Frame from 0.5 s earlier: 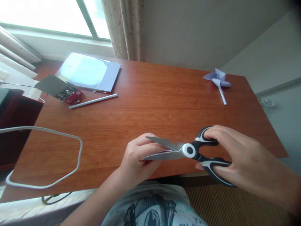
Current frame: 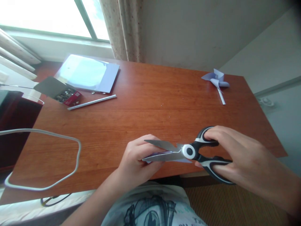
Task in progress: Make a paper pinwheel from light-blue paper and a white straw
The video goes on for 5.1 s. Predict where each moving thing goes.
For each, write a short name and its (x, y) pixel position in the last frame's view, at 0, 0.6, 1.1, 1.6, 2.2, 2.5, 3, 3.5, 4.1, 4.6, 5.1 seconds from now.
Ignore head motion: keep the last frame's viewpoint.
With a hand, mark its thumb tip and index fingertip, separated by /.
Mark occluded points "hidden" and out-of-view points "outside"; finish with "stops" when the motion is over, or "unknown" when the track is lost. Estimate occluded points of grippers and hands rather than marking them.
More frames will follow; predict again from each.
light-blue square paper: (165, 157) (159, 154) (160, 154) (164, 154) (163, 155) (169, 151) (169, 154) (147, 137) (145, 137) (149, 139) (152, 142)
black-and-white scissors: (189, 151) (190, 152) (189, 151) (189, 151) (189, 152) (197, 133) (192, 115) (194, 109) (196, 109) stops
left hand: (162, 157)/(172, 159) (164, 156)/(170, 159) (165, 155)/(173, 159) (168, 153)/(174, 159) (168, 155)/(171, 161) (168, 150)/(170, 152) (162, 142)/(160, 144) (146, 129)/(149, 126) (116, 124)/(152, 121) (129, 124)/(156, 123) (127, 126)/(160, 126)
right hand: (207, 153)/(203, 144) (206, 155)/(204, 144) (203, 157)/(204, 144) (204, 157)/(204, 144) (201, 158)/(204, 146) (197, 150)/(206, 132) (199, 129)/(193, 128) (196, 122)/(200, 115) (199, 121)/(201, 114) (173, 144)/(167, 135) (182, 140)/(174, 138)

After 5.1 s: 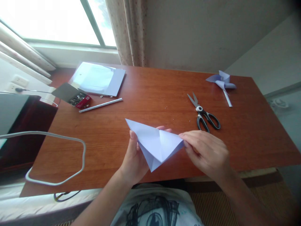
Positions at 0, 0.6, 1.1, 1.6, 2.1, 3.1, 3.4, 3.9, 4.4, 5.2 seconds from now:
light-blue square paper: (156, 144) (163, 141) (164, 141) (164, 148) (163, 151) (165, 123) (165, 122) (155, 117) (152, 116) (152, 100)
black-and-white scissors: (201, 111) (201, 111) (201, 111) (201, 111) (201, 111) (201, 111) (201, 111) (201, 111) (200, 111) (194, 141)
left hand: (133, 128)/(164, 128) (147, 137)/(156, 138) unknown
right hand: (186, 142)/(177, 140) (189, 129)/(186, 134) (183, 131)/(183, 137) (179, 134)/(175, 133) (179, 137)/(177, 138) (193, 121)/(191, 135) (192, 121)/(191, 136) (201, 120)/(197, 122) (204, 123)/(207, 121) (198, 160)/(186, 160)

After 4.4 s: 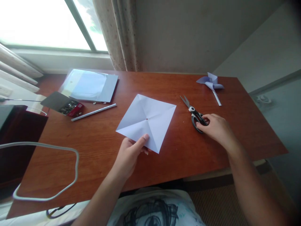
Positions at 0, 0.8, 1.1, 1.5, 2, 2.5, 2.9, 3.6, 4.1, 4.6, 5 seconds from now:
light-blue square paper: (147, 120) (146, 105) (137, 103) (142, 105) (143, 108) stops
black-and-white scissors: (193, 112) (188, 142) (173, 153) (163, 152) (166, 150) stops
left hand: (150, 135)/(148, 143) (149, 123)/(148, 130) (144, 121)/(145, 128) (148, 122)/(148, 131) (155, 129)/(154, 140) stops
right hand: (197, 124)/(200, 122) (193, 160)/(183, 161) (178, 170)/(175, 170) (169, 173)/(168, 171) (173, 169)/(169, 170) (176, 174)/(167, 172) (174, 170)/(168, 169) (174, 170)/(168, 167) (171, 168)/(168, 167) stops

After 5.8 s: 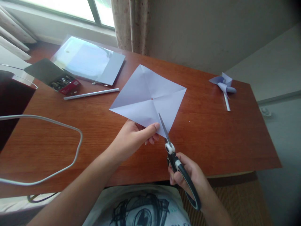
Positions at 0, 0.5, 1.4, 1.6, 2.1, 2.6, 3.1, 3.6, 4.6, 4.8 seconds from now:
light-blue square paper: (152, 99) (152, 99) (152, 99) (151, 99) (151, 99) (152, 99) (152, 99) (152, 102) (160, 110) (161, 110)
left hand: (161, 126)/(158, 136) (161, 126)/(158, 136) (161, 126)/(157, 136) (160, 126)/(157, 137) (161, 126)/(157, 137) (160, 126)/(157, 137) (161, 126)/(157, 137) (160, 127)/(158, 138) (170, 138)/(165, 145) (170, 139)/(165, 146)
right hand: (174, 172)/(171, 170) (172, 171)/(171, 170) (171, 171)/(171, 170) (170, 171)/(171, 171) (170, 170)/(171, 171) (168, 171)/(172, 171) (165, 172)/(172, 171) (173, 172)/(171, 171) (175, 168)/(169, 164) (176, 168)/(169, 164)

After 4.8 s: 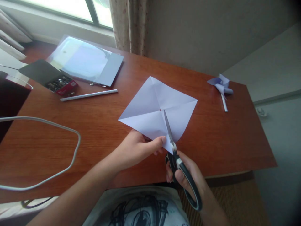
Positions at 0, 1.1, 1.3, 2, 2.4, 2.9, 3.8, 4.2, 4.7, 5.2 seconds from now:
left hand: (169, 141)/(165, 147) (169, 141)/(165, 149) (168, 141)/(165, 148) (168, 141)/(165, 148) (166, 141)/(164, 149) (166, 140)/(164, 148) (161, 128)/(157, 139) stops
right hand: (175, 170)/(168, 165) (172, 170)/(168, 167) (173, 170)/(169, 167) (171, 169)/(168, 167) (171, 169)/(168, 166) (170, 170)/(169, 167) stops

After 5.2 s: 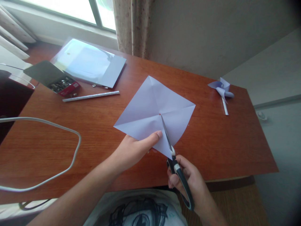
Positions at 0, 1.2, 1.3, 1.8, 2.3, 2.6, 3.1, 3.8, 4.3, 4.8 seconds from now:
left hand: (162, 132)/(156, 140) (162, 131)/(157, 139) (162, 132)/(157, 140) (162, 132)/(157, 137) (163, 133)/(158, 139) (164, 135)/(165, 138) (166, 137)/(167, 142) (165, 138)/(168, 142) (165, 137)/(167, 140) (164, 135)/(164, 139)
right hand: (169, 174)/(170, 173) (170, 174)/(169, 173) (171, 176)/(169, 173) (176, 180)/(167, 174) (174, 175)/(166, 172) (171, 170)/(165, 167) (171, 169)/(165, 164) (171, 170)/(166, 165) (169, 168)/(165, 165) (169, 171)/(164, 166)

